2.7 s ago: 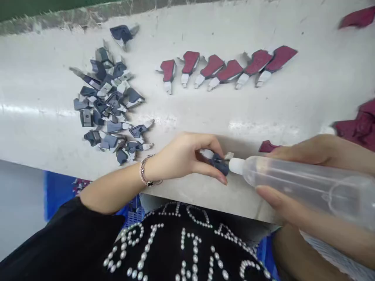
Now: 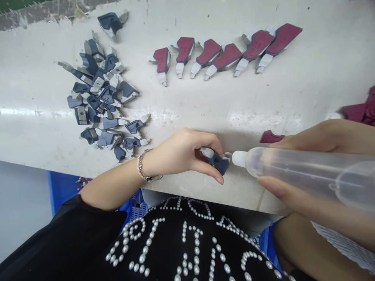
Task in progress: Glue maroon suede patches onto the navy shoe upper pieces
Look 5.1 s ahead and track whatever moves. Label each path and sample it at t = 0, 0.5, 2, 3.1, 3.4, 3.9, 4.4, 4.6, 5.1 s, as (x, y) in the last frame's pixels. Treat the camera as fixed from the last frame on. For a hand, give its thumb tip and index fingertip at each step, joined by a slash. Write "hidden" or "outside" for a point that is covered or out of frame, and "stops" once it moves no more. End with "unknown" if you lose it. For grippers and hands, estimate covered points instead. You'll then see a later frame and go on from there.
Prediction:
clear plastic glue bottle: (308, 173) outside (224, 118) stops
navy and grey shoe piece: (218, 162) (216, 159) (209, 169) (216, 164) (218, 165) (220, 168) (222, 170) (225, 174) (223, 176)
maroon suede patch: (271, 137) (271, 137) hidden (221, 163) (224, 163) (224, 165) (226, 168) (227, 177) (226, 180)
left hand: (225, 186)/(223, 162) (223, 181)/(220, 154) (226, 182)/(209, 162) (225, 168)/(216, 157) (229, 173)/(219, 158) (231, 176)/(221, 161) (230, 178)/(225, 166) (234, 185)/(231, 170) (232, 184)/(229, 174)
right hand: (263, 177)/(266, 161) (320, 165)/(360, 131) (242, 172)/(242, 163) (227, 168)/(233, 165) (227, 168)/(235, 165) (229, 171)/(235, 167) (229, 172)/(237, 161) (232, 167)/(230, 171) (232, 165)/(235, 178)

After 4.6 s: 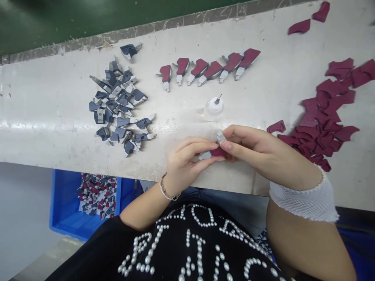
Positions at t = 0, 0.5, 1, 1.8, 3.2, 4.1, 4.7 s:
clear plastic glue bottle: (213, 108) (213, 108) (213, 108) (213, 108) (213, 108) (350, 120) (289, 112)
navy and grey shoe piece: (216, 150) (215, 151) (220, 155) (220, 155) (193, 147) (178, 91) (178, 91)
navy and grey shoe piece: (129, 51) (129, 51) (129, 51) (129, 51) (129, 51) (203, 120) (214, 135)
maroon suede patch: (219, 153) (217, 154) (222, 158) (222, 157) (193, 147) (179, 88) (179, 88)
left hand: (225, 161)/(220, 146) (223, 160)/(218, 147) (224, 166)/(222, 151) (225, 167)/(221, 153) (196, 152)/(190, 146) (207, 110)/(211, 106) (221, 149)/(217, 133)

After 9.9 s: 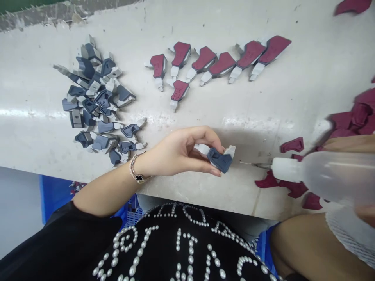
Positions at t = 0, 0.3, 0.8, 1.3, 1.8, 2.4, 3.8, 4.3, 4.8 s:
navy and grey shoe piece: (219, 159) (218, 159) (220, 160) (220, 161) (232, 172) (225, 166) (234, 191) (227, 187) (235, 200)
maroon suede patch: (292, 145) (291, 145) (289, 145) (288, 145) (278, 197) (236, 191) (236, 193) (228, 189) (234, 200)
left hand: (220, 175)/(222, 155) (223, 178)/(221, 153) (225, 179)/(223, 155) (225, 179)/(220, 156) (238, 190)/(228, 167) (229, 182)/(220, 164) (234, 207)/(241, 190) (228, 200)/(235, 188) (232, 213)/(245, 208)

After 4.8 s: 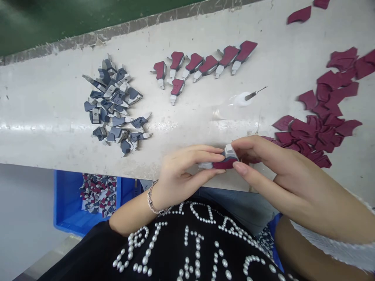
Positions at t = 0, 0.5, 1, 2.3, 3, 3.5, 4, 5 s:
clear plastic glue bottle: (236, 102) (236, 102) (236, 102) (236, 102) (236, 102) (236, 102) (236, 102) (247, 111)
navy and grey shoe piece: (224, 160) (227, 165) (228, 164) (228, 176) (225, 192) (224, 189) (221, 189) (172, 65)
maroon suede patch: (225, 164) (228, 169) (229, 168) (228, 183) hidden hidden (222, 197) (172, 63)
left hand: (224, 174)/(230, 160) (228, 180)/(235, 164) (226, 178)/(238, 164) (228, 191)/(238, 177) (228, 207)/(223, 199) (227, 196)/(215, 197) (230, 211)/(218, 207) (134, 82)/(126, 79)
right hand: (233, 164)/(226, 158) (238, 165)/(243, 176) (235, 160)/(245, 175) (236, 182)/(233, 189) (229, 204)/(227, 196) (227, 195)/(232, 202) (226, 206)/(230, 203) (241, 107)/(233, 99)

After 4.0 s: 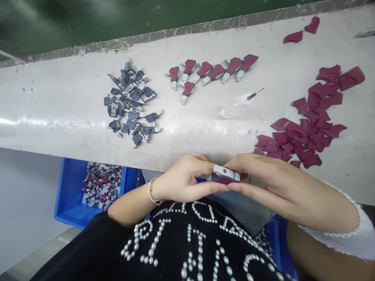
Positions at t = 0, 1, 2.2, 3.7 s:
clear plastic glue bottle: (239, 103) (249, 109) (298, 94) hidden
navy and grey shoe piece: (224, 174) (185, 69) stops
navy and grey shoe piece: hidden hidden (210, 111) (225, 120)
maroon suede patch: (226, 180) (185, 67) stops
left hand: (232, 190)/(221, 190) (150, 83)/(143, 79) (212, 102)/(221, 101) (219, 115)/(235, 114)
right hand: (229, 185)/(232, 186) (244, 105)/(237, 100) (323, 107)/(269, 98) unknown

